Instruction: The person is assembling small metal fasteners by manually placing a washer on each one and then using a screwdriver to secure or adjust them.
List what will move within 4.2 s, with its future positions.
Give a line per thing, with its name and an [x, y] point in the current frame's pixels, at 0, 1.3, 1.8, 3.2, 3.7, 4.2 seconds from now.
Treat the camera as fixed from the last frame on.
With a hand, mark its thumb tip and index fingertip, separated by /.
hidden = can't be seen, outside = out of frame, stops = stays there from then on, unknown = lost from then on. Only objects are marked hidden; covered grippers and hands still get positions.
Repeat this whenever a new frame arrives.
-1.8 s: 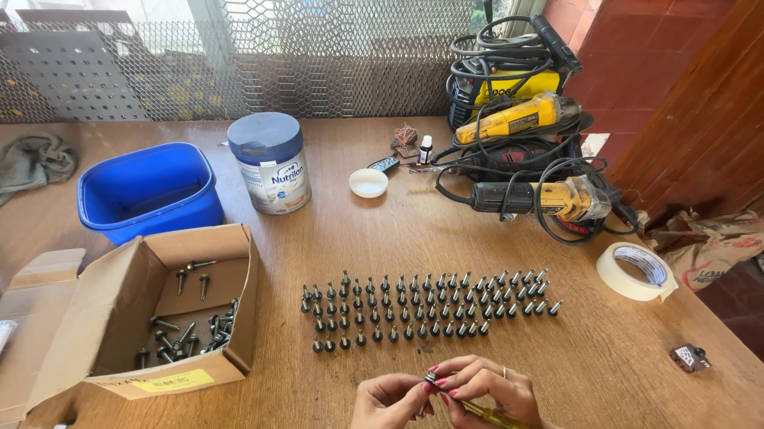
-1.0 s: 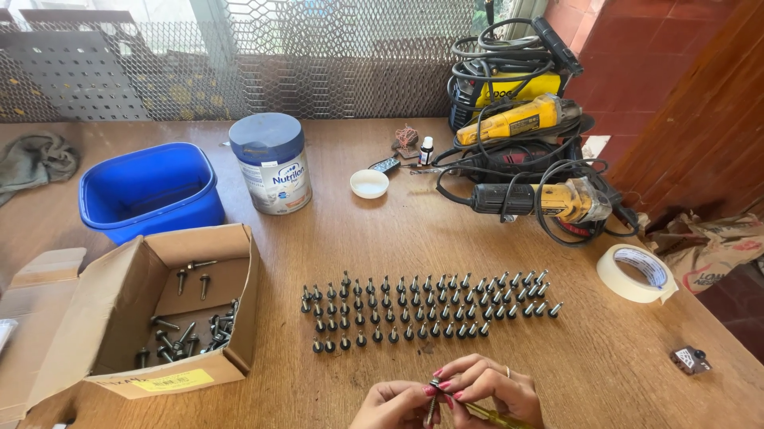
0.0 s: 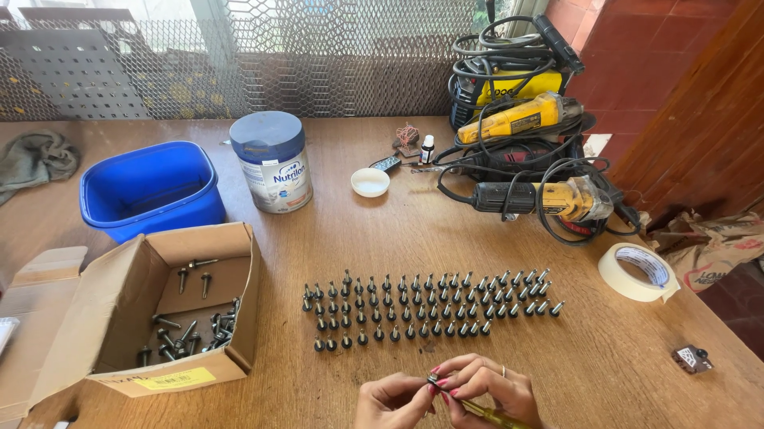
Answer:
yellow-handled screwdriver: [485, 414] [484, 414] [479, 419] [481, 416] [503, 400] [495, 390]
left hand: [436, 386]/[439, 388] [435, 386]/[436, 390] [436, 391]/[437, 392] [434, 387]/[437, 390] [431, 385]/[431, 389] [424, 373]/[437, 378]
right hand: [442, 392]/[459, 402] [444, 393]/[461, 403] [440, 398]/[454, 404] [435, 391]/[452, 403] [443, 381]/[454, 381] [446, 380]/[456, 378]

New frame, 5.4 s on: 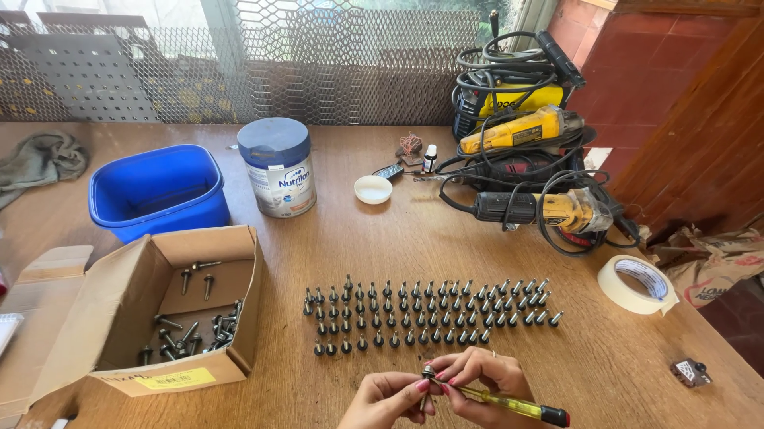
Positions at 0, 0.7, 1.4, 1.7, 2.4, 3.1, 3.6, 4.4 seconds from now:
left hand: [426, 382]/[442, 388] [438, 394]/[444, 393] [444, 399]/[445, 393] [445, 404]/[447, 405] [436, 394]/[450, 397] [442, 400]/[452, 406] stops

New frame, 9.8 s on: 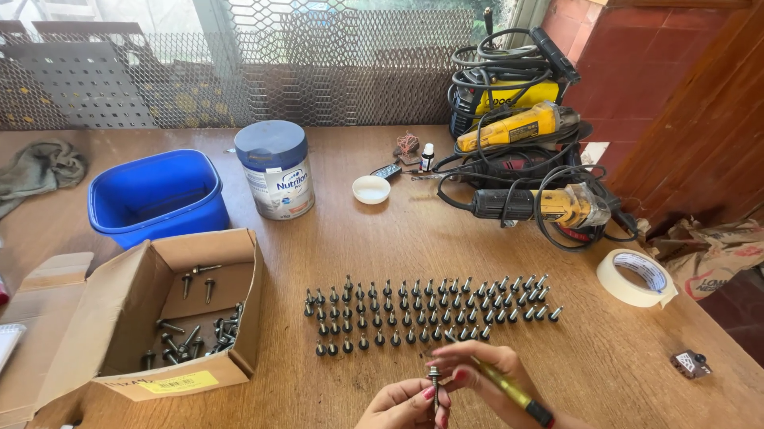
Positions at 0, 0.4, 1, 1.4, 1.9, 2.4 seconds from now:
metal screw with washer: [434, 386] [435, 387] [430, 380] [432, 380] [444, 402] [431, 384]
yellow-handled screwdriver: [503, 384] [488, 388] [504, 384] [475, 392] stops
left hand: [434, 391]/[449, 402] [434, 387]/[446, 411] [432, 382]/[448, 379] [436, 390]/[435, 384] [439, 391]/[426, 407] [432, 388]/[424, 381]
right hand: [454, 373]/[435, 356] [442, 389]/[441, 377] [452, 377]/[449, 360] [433, 391]/[425, 376] [440, 376]/[460, 396] [434, 393]/[428, 375]

